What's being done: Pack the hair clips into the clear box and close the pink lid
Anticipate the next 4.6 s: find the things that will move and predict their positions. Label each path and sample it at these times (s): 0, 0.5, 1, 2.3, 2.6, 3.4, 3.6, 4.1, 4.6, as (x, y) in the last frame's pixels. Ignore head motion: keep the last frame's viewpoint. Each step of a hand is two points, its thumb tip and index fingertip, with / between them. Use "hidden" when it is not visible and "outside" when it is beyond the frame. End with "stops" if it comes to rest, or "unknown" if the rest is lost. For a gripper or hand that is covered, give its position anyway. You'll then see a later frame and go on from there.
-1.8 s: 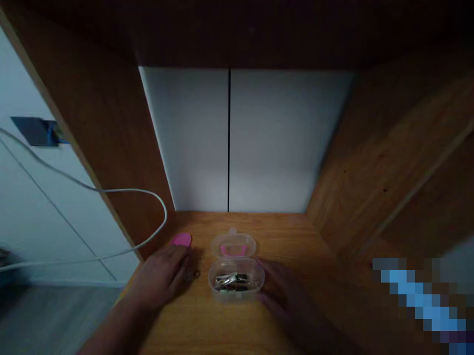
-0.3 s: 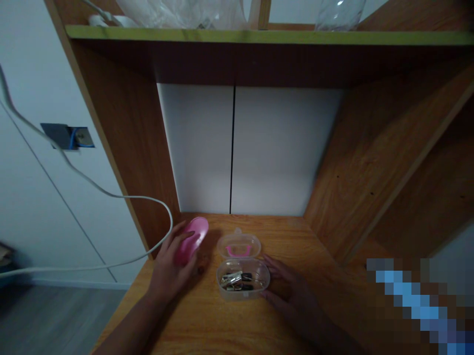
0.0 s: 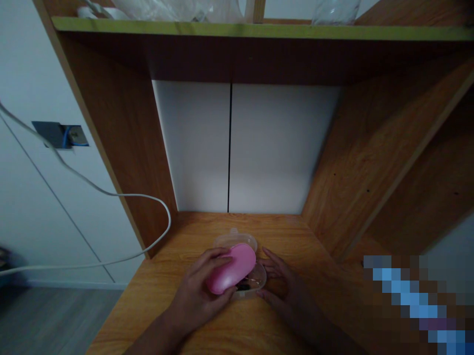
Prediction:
pink oval lid insert: (231, 269) (246, 272) (242, 276) (245, 276) (245, 276) (245, 269) stops
left hand: (230, 285)/(234, 260) (238, 293)/(250, 289) (235, 298)/(241, 263) (236, 299)/(236, 254) (236, 299)/(238, 256) (230, 286)/(225, 242) (198, 261)/(203, 260) (191, 272)/(190, 272) (192, 269)/(196, 271)
right hand: (260, 289)/(263, 249) (259, 289)/(258, 256) (260, 291)/(254, 261) (262, 289)/(256, 287) (264, 293)/(256, 283) (263, 289)/(253, 274) (264, 288)/(255, 265) stops

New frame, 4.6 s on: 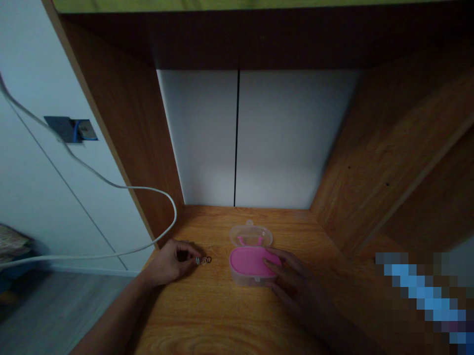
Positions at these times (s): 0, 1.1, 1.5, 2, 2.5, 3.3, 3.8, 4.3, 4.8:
pale blue small hair ties: (199, 260) (258, 295) (259, 295) (266, 279) (270, 269) stops
left hand: (200, 261)/(203, 263) (258, 298)/(250, 304) (255, 300)/(253, 308) (251, 293)/(258, 292) (237, 272)/(244, 265) (228, 267)/(235, 256) (219, 258)/(227, 243) (235, 274)/(244, 247) (204, 241)/(209, 235)
right hand: (273, 281)/(264, 259) (269, 298)/(258, 293) (268, 302)/(260, 293) (276, 282)/(270, 280) (277, 271)/(272, 269) (273, 279)/(269, 256) (272, 271)/(267, 252) (273, 273)/(268, 251) (274, 269)/(271, 247)

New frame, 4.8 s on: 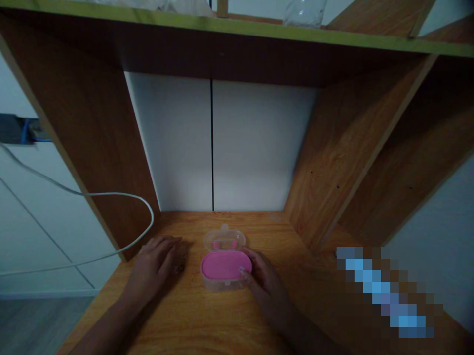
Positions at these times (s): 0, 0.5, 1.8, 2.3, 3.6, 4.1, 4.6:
light pink small hair ties: (171, 271) (171, 271) (176, 278) (177, 284) (222, 305) (238, 272) (233, 274)
left hand: (176, 248)/(182, 241) (182, 254)/(181, 256) (181, 279)/(180, 280) (180, 282)/(179, 284) (225, 306)/(209, 305) (204, 280)/(210, 268) (213, 288)/(217, 278)
right hand: (243, 270)/(242, 249) (246, 266)/(242, 250) (246, 266)/(242, 250) (247, 265)/(242, 250) (233, 310)/(222, 306) (244, 274)/(244, 270) (235, 274)/(237, 272)

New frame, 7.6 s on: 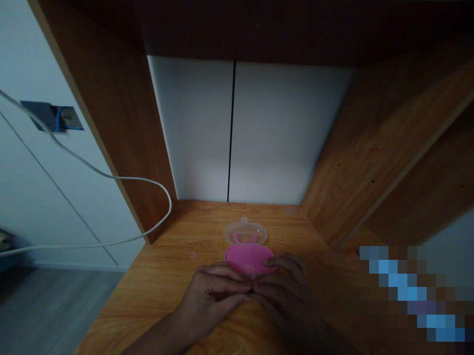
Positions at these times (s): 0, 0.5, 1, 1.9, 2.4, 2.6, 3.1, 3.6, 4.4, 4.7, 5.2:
black small hair tie: (251, 290) (248, 284) (249, 286) (242, 279) (231, 256) stops
black small hair tie: hidden hidden hidden (246, 314) (246, 314) (246, 314) (246, 314) (248, 319) (246, 322) (244, 323) (243, 298)
left hand: (250, 298)/(257, 296) (242, 291)/(252, 286) (245, 292)/(249, 287) (238, 284)/(243, 282) (228, 257)/(232, 257) (228, 255)/(233, 254) (226, 270)/(231, 260) (226, 279)/(230, 277) (227, 300)/(231, 300) (226, 295)/(232, 294) (246, 312)/(238, 296)
right hand: (259, 291)/(256, 293) (259, 286)/(255, 286) (262, 288)/(256, 287) (263, 276)/(256, 265) (262, 271)/(259, 249) (265, 285)/(257, 274) (252, 311)/(251, 317) (249, 304)/(251, 308) (247, 305)/(246, 305) (246, 311)/(244, 307) (255, 286)/(251, 289)

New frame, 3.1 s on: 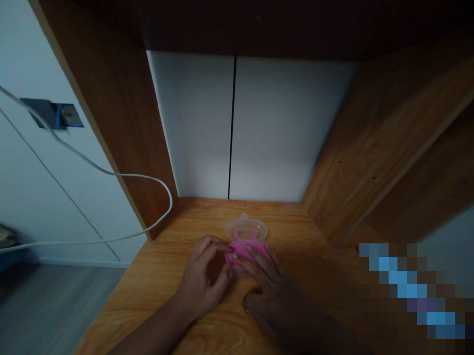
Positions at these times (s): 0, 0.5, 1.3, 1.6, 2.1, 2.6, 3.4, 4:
black small hair tie: (247, 310) (248, 311) (247, 314) (245, 315) (244, 291) (245, 283) (232, 250) (231, 252)
left hand: (227, 265)/(232, 255) (226, 274)/(231, 271) (228, 293)/(232, 293) (226, 289)/(232, 288) (246, 305)/(239, 290) (243, 288)/(248, 283) (230, 253)/(232, 249) (229, 257)/(231, 251)
right hand: (253, 304)/(252, 310) (250, 297)/(252, 302) (247, 299)/(247, 299) (246, 304)/(244, 301) (255, 280)/(251, 283) (258, 277)/(251, 278) (258, 275)/(261, 241) (259, 284)/(261, 244)

